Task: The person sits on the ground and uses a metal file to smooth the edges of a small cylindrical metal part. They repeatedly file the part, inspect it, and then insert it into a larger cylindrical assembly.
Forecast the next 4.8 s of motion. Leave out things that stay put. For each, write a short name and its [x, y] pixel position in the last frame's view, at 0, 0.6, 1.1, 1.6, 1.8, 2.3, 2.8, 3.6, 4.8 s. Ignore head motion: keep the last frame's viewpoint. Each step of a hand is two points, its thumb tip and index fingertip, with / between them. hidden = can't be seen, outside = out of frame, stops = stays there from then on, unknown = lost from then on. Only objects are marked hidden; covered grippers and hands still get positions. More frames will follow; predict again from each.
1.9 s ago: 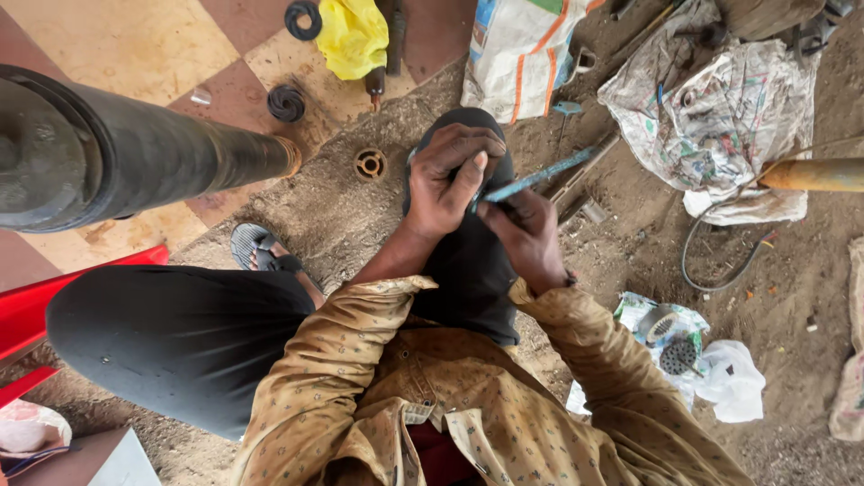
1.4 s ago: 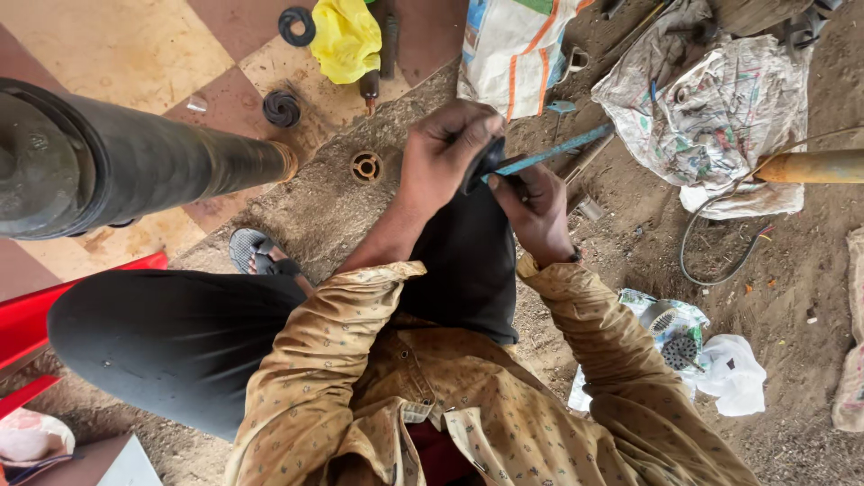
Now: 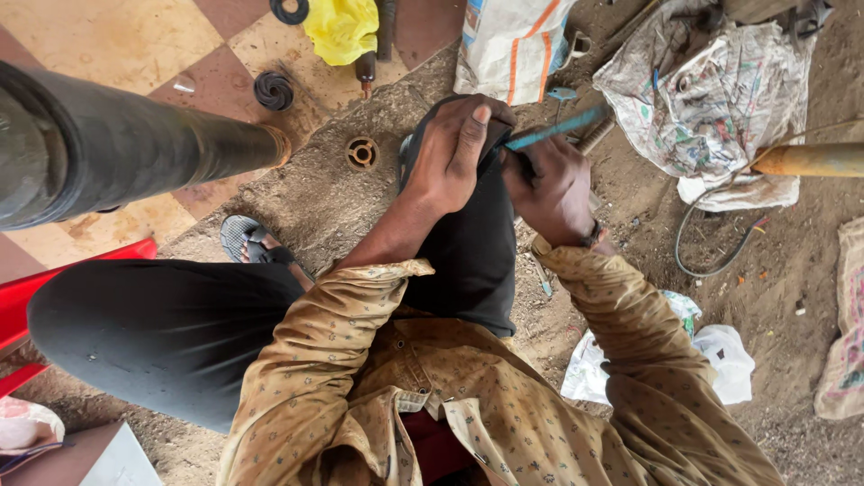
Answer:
blue hacksaw blade: [556, 128] [547, 143] [541, 148] [566, 131] [575, 134] [565, 88] [553, 98] [540, 122] [564, 125]
round black pump part with rusty rim: [491, 146] [487, 150] [485, 153] [489, 144] [491, 164] [491, 140] [495, 140] [489, 149] [490, 151]
left hand: [477, 110]/[502, 121] [477, 117]/[502, 123] [471, 121]/[500, 125] [510, 125]/[509, 130] [520, 162]/[521, 147] [488, 105]/[492, 107] [495, 110]/[499, 121] [485, 125]/[497, 120] [482, 130]/[495, 125]
right hand: [504, 161]/[508, 155] [489, 179]/[491, 175] [486, 188]/[489, 188] [508, 167]/[516, 159] [507, 161]/[514, 147] [512, 133]/[519, 122] [503, 154]/[508, 141] [491, 172]/[497, 164] [500, 165]/[507, 155]

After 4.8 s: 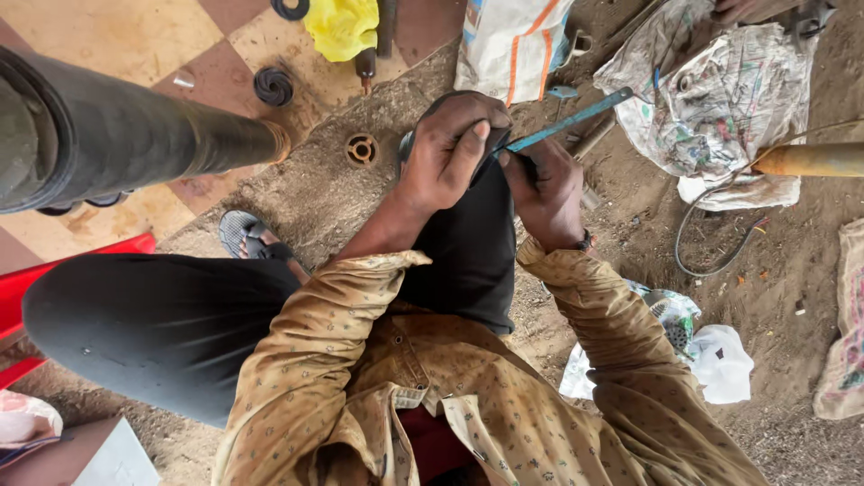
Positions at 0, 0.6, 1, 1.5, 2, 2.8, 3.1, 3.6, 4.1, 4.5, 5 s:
blue hacksaw blade: [567, 121] [536, 147] [555, 136] [572, 111] [584, 109] [575, 112] [554, 129] [545, 155] [568, 132] [574, 110] [557, 122]
round black pump part with rusty rim: [491, 147] [488, 153] [491, 158] [499, 137] [507, 134] [501, 139] [498, 143] [492, 150] [494, 167] [492, 148] [498, 139]
left hand: [484, 126]/[497, 121] [482, 122]/[498, 119] [519, 132]/[511, 135] [495, 110]/[508, 111] [503, 110]/[512, 116] [496, 117]/[511, 119] [493, 124]/[510, 123] [483, 129]/[507, 125] [519, 158]/[519, 146] [482, 126]/[503, 114] [493, 119]/[510, 119]
right hand: [502, 162]/[509, 152] [492, 182]/[492, 186] [492, 178]/[501, 166] [509, 148]/[516, 141] [517, 142]/[522, 135] [502, 159]/[509, 151] [494, 173]/[497, 160] [488, 183]/[490, 181] [490, 179]/[495, 170] [503, 148]/[514, 147] [501, 162]/[507, 153]

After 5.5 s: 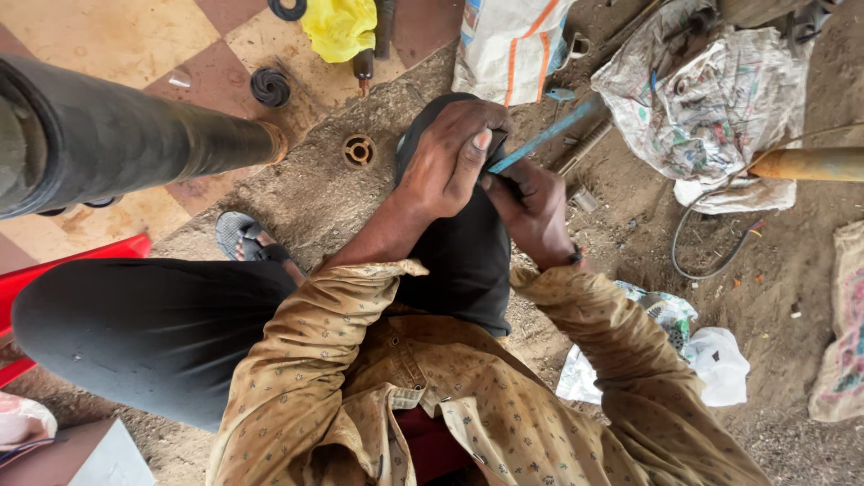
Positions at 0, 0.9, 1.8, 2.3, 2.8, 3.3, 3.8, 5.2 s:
blue hacksaw blade: [544, 136] [542, 158] [577, 98] [558, 122] [551, 124] [553, 136] [561, 134] [545, 137]
left hand: [487, 135]/[505, 123] [480, 148]/[505, 132] [493, 108]/[506, 113] [495, 116]/[505, 117] [487, 129]/[502, 126] [483, 137]/[496, 134] [515, 140]/[508, 142] [482, 138]/[488, 150]
right hand: [490, 172]/[497, 167] [487, 187]/[488, 185] [514, 137]/[519, 122] [504, 161]/[507, 149] [497, 165]/[500, 154] [490, 173]/[489, 167] stops

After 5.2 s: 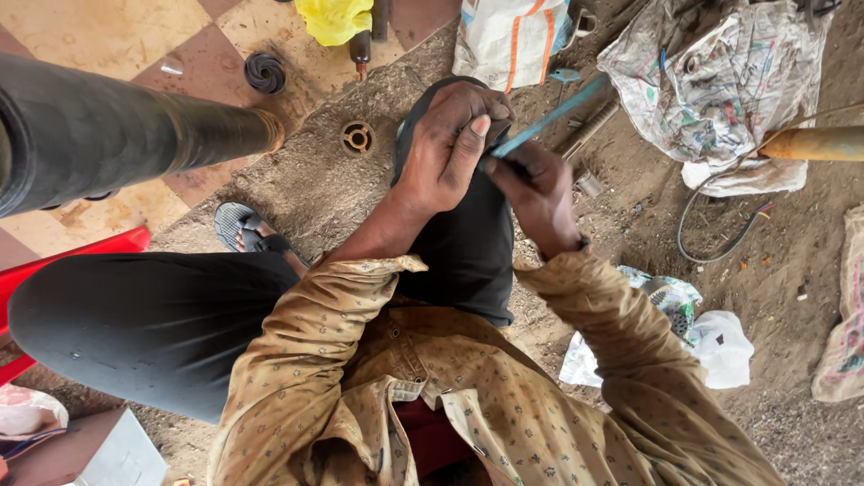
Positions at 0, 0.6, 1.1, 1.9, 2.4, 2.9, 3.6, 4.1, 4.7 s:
blue hacksaw blade: [549, 117] [542, 158] [572, 118] [578, 107] [546, 115] [579, 111] [572, 119] [575, 115] [556, 121]
round black pump part with rusty rim: [491, 136] [481, 148] [484, 159] [499, 124] [489, 138] [489, 145] [492, 163] [499, 127] [487, 148]
left hand: [483, 120]/[489, 132] [473, 128]/[490, 116] [515, 151]/[515, 141] [492, 100]/[510, 97] [484, 120]/[508, 108] [485, 135]/[507, 117] [512, 158]/[515, 141] [490, 105]/[506, 115] [475, 140]/[503, 124]
right hand: [493, 158]/[497, 153] [485, 176]/[485, 175] [495, 166]/[499, 158] [503, 145]/[508, 140] [492, 161]/[492, 149] [500, 153]/[503, 146] [500, 160]/[506, 153] [511, 135]/[518, 131] [492, 158]/[497, 154]

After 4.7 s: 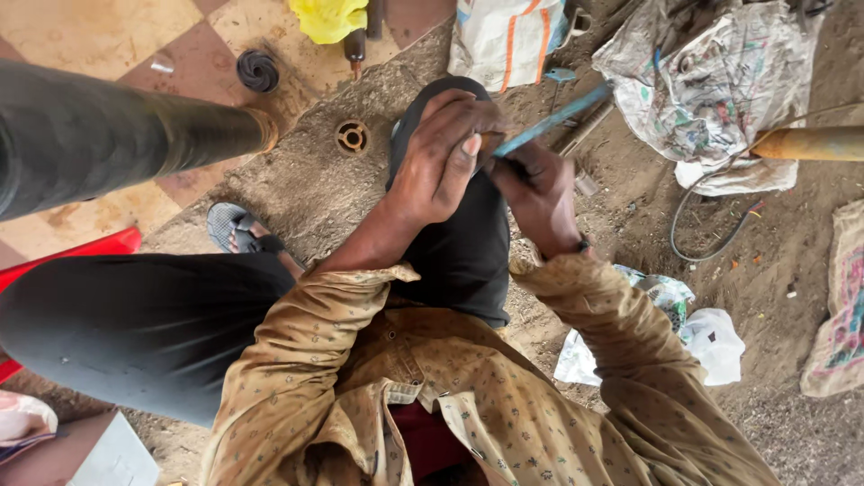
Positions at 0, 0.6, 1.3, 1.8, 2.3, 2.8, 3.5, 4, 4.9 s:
blue hacksaw blade: [552, 121] [577, 172] [512, 116] [483, 66] [483, 66] [483, 66] [483, 66] [483, 66] hidden
round black pump part with rusty rim: [483, 149] [443, 154] [427, 235] [333, 214] [320, 259] [144, 349] outside outside outside
long dark cylindrical pump motor: [101, 135] [101, 135] [101, 135] [101, 135] [101, 135] [101, 135] [101, 135] [101, 135] [44, 152]
left hand: [471, 141]/[500, 124] [393, 126]/[448, 118] [451, 259]/[441, 192] [278, 216]/[318, 167] [280, 272]/[305, 213] [219, 375]/[128, 289] unknown
right hand: [488, 158]/[493, 154] [543, 171]/[549, 184] [475, 133]/[476, 135] [473, 106]/[474, 91] [545, 20]/outside outside [292, 94]/[280, 78] [299, 100]/[287, 83] [190, 20]/outside

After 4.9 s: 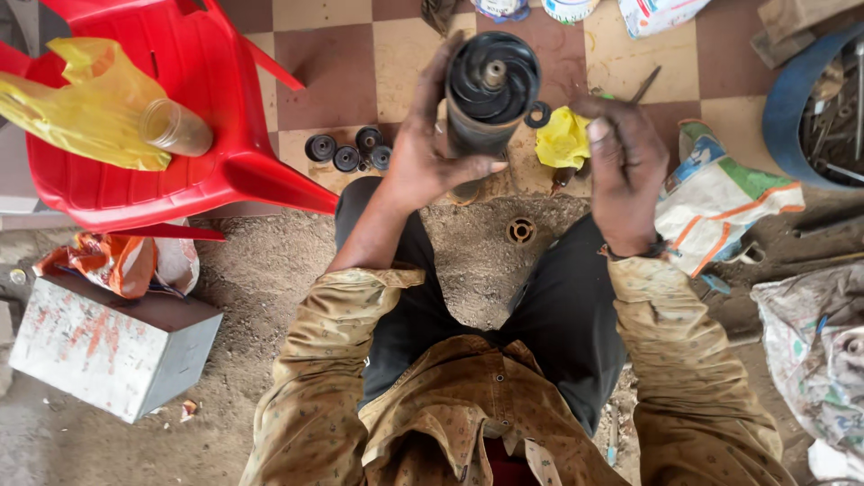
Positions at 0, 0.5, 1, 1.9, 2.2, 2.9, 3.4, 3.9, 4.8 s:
round black pump part with rusty rim: [493, 81] [504, 74] [483, 76] [490, 76] [507, 82] [504, 84] [483, 96] [515, 74] [500, 70]
long dark cylindrical pump motor: [475, 142] [485, 112] [465, 141] [468, 117] [480, 128] [480, 125] [488, 135] [498, 119] [504, 114]
left hand: [502, 167]/[450, 42] [522, 143]/[479, 42] [468, 126]/outside [512, 143]/[465, 42] [528, 151]/[468, 38] [523, 142]/[471, 43] [535, 144]/[463, 71] [550, 137]/[494, 81] [550, 127]/[481, 56]
right hand: [594, 123]/[583, 107] [476, 129]/outside [479, 135]/[510, 32] [534, 53]/outside [566, 4]/outside outside [514, 18]/outside outside outside

